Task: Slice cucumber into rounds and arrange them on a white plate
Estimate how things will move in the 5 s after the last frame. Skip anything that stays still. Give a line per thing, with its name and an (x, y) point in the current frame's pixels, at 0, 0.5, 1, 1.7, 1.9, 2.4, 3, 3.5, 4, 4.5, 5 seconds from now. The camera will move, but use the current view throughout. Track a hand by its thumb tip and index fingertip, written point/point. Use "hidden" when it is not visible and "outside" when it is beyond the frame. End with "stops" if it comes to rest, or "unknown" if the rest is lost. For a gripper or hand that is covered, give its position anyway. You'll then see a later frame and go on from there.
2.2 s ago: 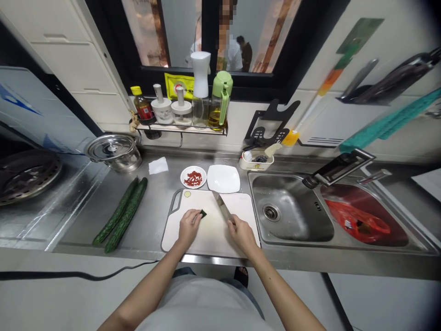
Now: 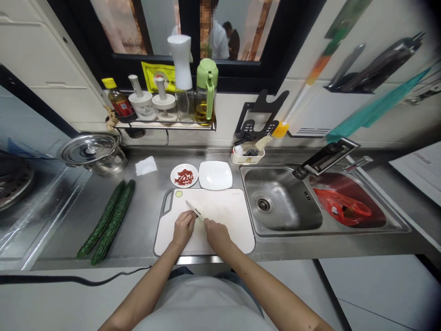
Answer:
right hand: (210, 225)/(207, 226) (211, 224)/(207, 224) (209, 222)/(206, 223) (208, 221)/(205, 222) (207, 220)/(204, 220) (209, 221)/(205, 221) (209, 220)/(206, 220) (209, 220)/(205, 219) (209, 220)/(205, 219) (205, 217)/(202, 215) (213, 226)/(209, 225)

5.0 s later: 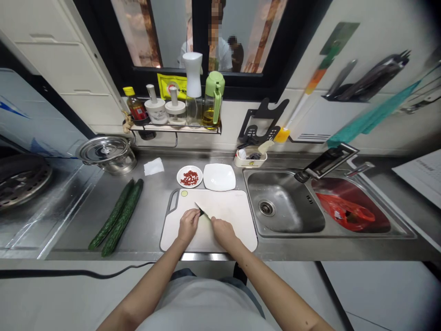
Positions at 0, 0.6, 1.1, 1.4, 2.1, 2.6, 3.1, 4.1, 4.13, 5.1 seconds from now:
kitchen knife with black handle: (207, 215) (216, 226) (220, 219) (222, 219) (224, 223) (224, 220) (226, 219) (213, 214) (212, 214) (206, 216)
thin round cucumber slice: hidden hidden (216, 215) (216, 213) (212, 217) (188, 196) stops
left hand: (198, 214)/(201, 212) (198, 214)/(201, 213) (191, 208)/(191, 205) (191, 199)/(192, 198) (214, 218)/(211, 217) (188, 196)/(187, 195) (185, 193)/(186, 191) (199, 213)/(201, 211) (199, 214)/(201, 212) (198, 215)/(201, 215)
right hand: (217, 224)/(213, 224) (229, 238)/(224, 235) (235, 230)/(229, 226) (235, 224)/(228, 217) (232, 223)/(224, 216) (238, 224)/(229, 215) (240, 225)/(232, 216) (222, 224)/(220, 222) (222, 224)/(219, 222) (216, 226)/(214, 226)

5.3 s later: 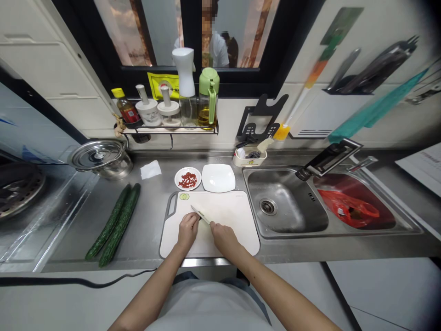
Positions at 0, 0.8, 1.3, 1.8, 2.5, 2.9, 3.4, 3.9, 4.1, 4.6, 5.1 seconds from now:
kitchen knife with black handle: (205, 220) (204, 218) (202, 217) (202, 214) (201, 213) (202, 214) (202, 213) (200, 212) (200, 212) (208, 219) (205, 216)
right hand: (216, 229)/(212, 229) (215, 228)/(212, 229) (213, 226)/(210, 226) (212, 224)/(208, 224) (212, 224)/(208, 223) (213, 226)/(209, 225) (212, 224)/(208, 223) (210, 222)/(207, 221) (210, 221)/(206, 220) (218, 230)/(213, 229) (213, 225)/(209, 223)

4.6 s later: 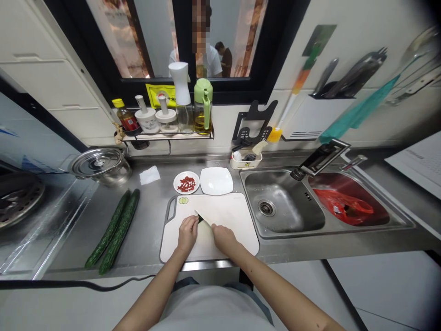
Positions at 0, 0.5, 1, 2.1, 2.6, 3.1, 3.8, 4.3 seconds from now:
kitchen knife with black handle: (207, 222) (204, 219) (203, 218) (206, 220) (204, 218) (212, 227) (222, 220) (222, 222)
left hand: (197, 221)/(200, 219) (197, 221)/(199, 219) (196, 221)/(199, 218) (196, 221)/(200, 219) (196, 221)/(199, 219) (196, 221)/(199, 218) (186, 208)/(187, 206) (210, 216)/(210, 214)
right hand: (217, 232)/(213, 231) (212, 227)/(209, 226) (212, 225)/(208, 225) (216, 229)/(211, 228) (214, 226)/(209, 225) (225, 238)/(219, 235) (233, 224)/(224, 215) (227, 222)/(218, 214)

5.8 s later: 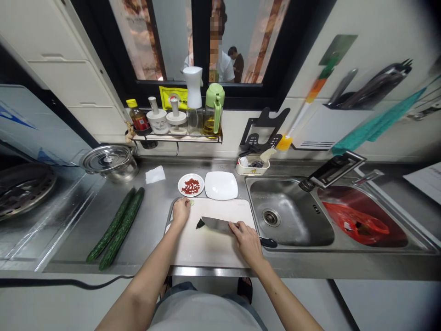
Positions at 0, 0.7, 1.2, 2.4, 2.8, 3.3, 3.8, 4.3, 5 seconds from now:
kitchen knife with black handle: (225, 226) (223, 222) (218, 220) (208, 227) (207, 227) stops
left hand: (188, 202)/(190, 201) (194, 218)/(196, 218) (199, 223)/(201, 221) (199, 225)/(202, 225) stops
right hand: (239, 234)/(229, 223) (236, 232)/(228, 222) (230, 231)/(223, 223) (219, 238)/(214, 237) (217, 238)/(213, 237) (215, 237)/(212, 236) stops

